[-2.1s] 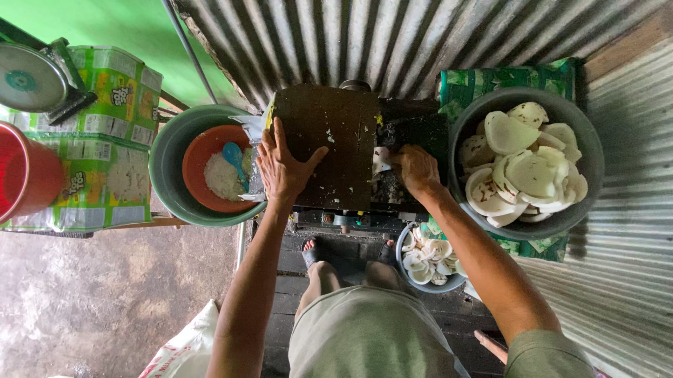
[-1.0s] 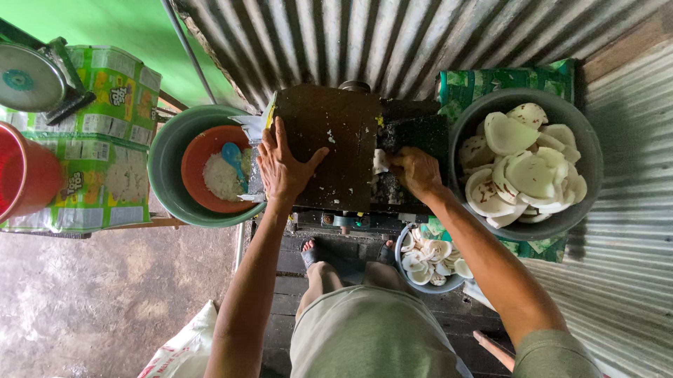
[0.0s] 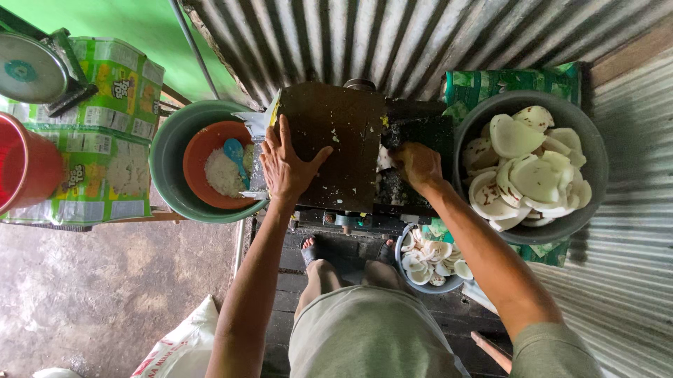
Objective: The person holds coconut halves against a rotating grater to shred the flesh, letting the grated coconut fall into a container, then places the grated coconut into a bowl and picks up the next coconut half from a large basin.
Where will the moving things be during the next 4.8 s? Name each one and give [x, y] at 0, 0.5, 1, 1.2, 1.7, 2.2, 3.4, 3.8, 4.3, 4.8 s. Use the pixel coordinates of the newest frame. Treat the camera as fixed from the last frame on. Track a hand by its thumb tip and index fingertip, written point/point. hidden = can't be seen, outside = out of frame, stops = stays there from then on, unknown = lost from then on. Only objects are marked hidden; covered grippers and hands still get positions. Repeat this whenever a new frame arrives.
brown-speckled white coconut piece: [536, 178] [536, 178] [536, 178] [536, 178] [536, 178] [536, 178] [536, 178] [534, 174] [539, 163] [418, 168]
right hand: [398, 163]/[391, 157] [398, 161]/[393, 155] [392, 160]/[389, 153] [395, 161]/[388, 153] [392, 161]/[386, 155] [390, 161]/[385, 155] [416, 150]/[418, 142] [506, 149]/[529, 135] [560, 163]/[564, 151] [444, 164]/[428, 152]

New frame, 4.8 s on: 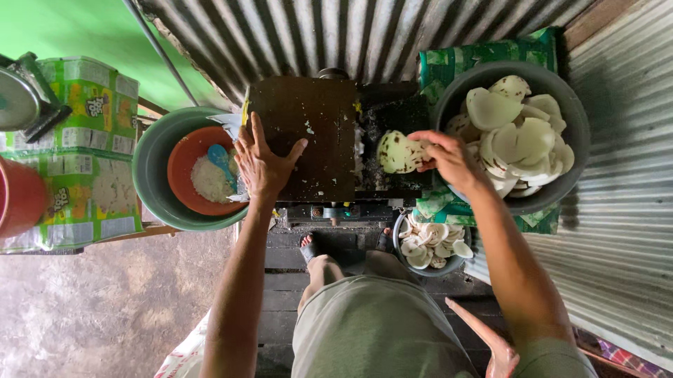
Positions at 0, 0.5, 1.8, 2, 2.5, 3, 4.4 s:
brown-speckled white coconut piece: [401, 152] [384, 147] [373, 149] [372, 149] [370, 148] [369, 147] [375, 134]
right hand: [428, 146]/[411, 136] [398, 145]/[395, 129] [385, 149]/[384, 132] [387, 151]/[383, 134] [383, 153]/[381, 136] [379, 151]/[379, 137] [380, 130]/[382, 118]

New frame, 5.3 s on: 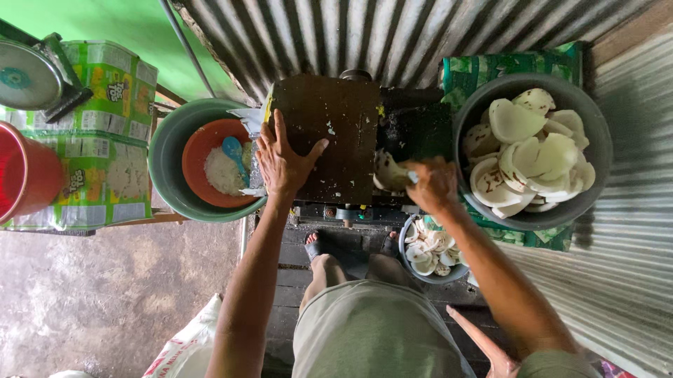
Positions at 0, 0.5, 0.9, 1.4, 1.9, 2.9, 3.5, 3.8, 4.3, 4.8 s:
brown-speckled white coconut piece: [390, 172] [388, 163] [386, 158] stops
right hand: [401, 179]/[400, 165] [389, 171]/[394, 155] [388, 165]/[401, 149] [389, 161]/[395, 148] [387, 160]/[392, 151] [396, 165]/[395, 149] [398, 159]/[391, 152] [401, 145]/[394, 150] [398, 151]/[391, 144] [392, 155]/[394, 144]

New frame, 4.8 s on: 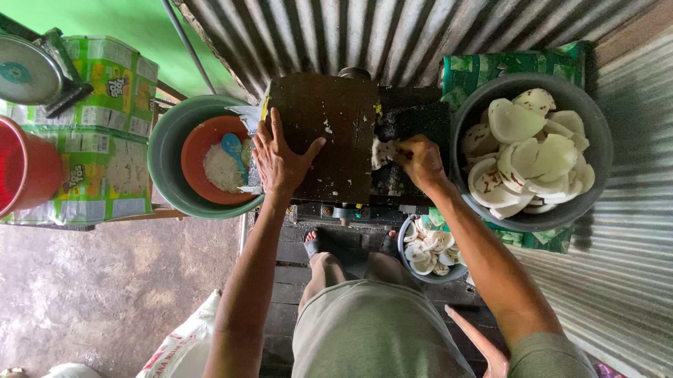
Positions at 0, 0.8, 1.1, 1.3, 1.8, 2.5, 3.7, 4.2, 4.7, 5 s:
right hand: [391, 154]/[393, 143] [390, 150]/[388, 142] [400, 153]/[387, 145] [397, 152]/[391, 148] [385, 156]/[390, 149] [389, 152]/[388, 148] [392, 161]/[384, 153] [389, 163]/[387, 158] stops

